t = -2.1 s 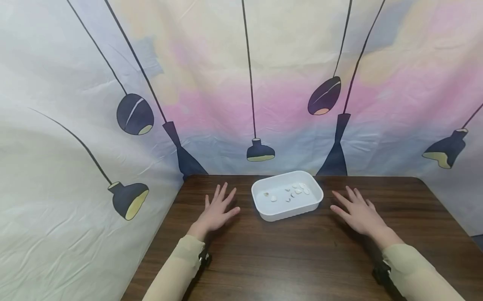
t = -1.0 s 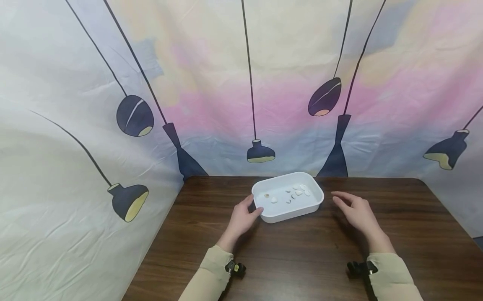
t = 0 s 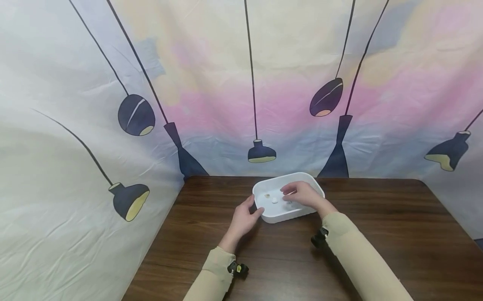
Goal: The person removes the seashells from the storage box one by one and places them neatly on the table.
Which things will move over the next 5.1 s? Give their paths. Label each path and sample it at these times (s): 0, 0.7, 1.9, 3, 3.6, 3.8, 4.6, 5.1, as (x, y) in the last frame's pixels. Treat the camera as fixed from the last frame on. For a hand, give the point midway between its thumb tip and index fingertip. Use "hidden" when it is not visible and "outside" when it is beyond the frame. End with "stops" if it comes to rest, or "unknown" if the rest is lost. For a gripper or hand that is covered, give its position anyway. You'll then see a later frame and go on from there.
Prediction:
small white seashell: (275, 200) (275, 200) (275, 201) (323, 205) (309, 230) (308, 231) stops
right hand: (277, 195) (269, 201) (269, 202) (317, 207) (303, 233) (302, 235) stops

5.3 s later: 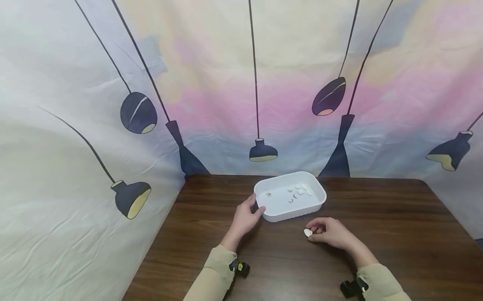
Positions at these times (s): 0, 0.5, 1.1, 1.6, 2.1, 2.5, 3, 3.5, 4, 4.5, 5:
right hand: (303, 236) (302, 236) (302, 236) (305, 234) (313, 228) (314, 213) (302, 195) (297, 191) (297, 193) (296, 197) (295, 196)

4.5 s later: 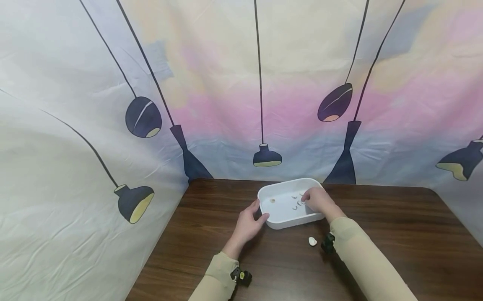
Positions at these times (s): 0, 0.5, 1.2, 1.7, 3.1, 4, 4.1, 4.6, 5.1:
small white seashell: (303, 199) (303, 199) (301, 201) (301, 201) (303, 189) (318, 196) (321, 198) (329, 214) (323, 230)
right hand: (301, 203) (299, 203) (294, 204) (294, 204) (297, 189) (312, 196) (316, 198) (321, 214) (316, 231)

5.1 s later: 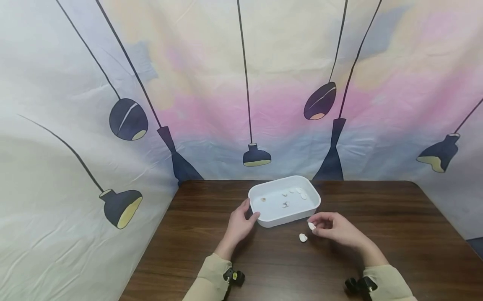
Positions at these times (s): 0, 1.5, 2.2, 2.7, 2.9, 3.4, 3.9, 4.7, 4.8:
small white seashell: (312, 226) (310, 233) stops
right hand: (305, 228) (305, 237) (305, 239) (304, 238) (305, 238) (305, 240) (305, 239) (308, 232) (309, 231)

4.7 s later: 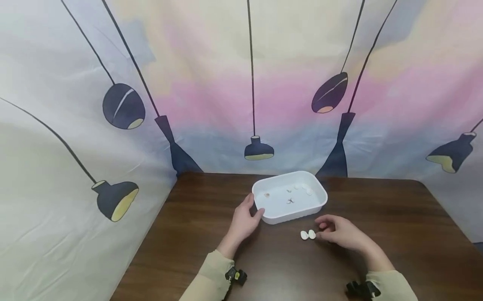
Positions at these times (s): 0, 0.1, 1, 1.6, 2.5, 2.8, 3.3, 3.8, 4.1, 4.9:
small white seashell: (307, 191) (307, 191) (307, 191) (303, 194) (298, 198) (296, 199) (295, 199) (296, 200) (297, 201) (299, 192)
right hand: (311, 231) (311, 230) (303, 193) (296, 191) (288, 193) (294, 199) (291, 201) (292, 203) (293, 204) (294, 195)

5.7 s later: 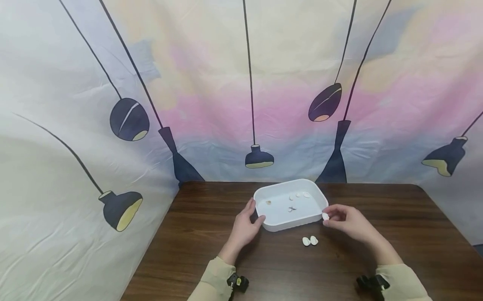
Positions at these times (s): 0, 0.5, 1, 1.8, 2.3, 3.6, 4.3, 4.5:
small white seashell: (325, 217) (325, 238) (323, 239) stops
right hand: (318, 219) (320, 242) (317, 244) stops

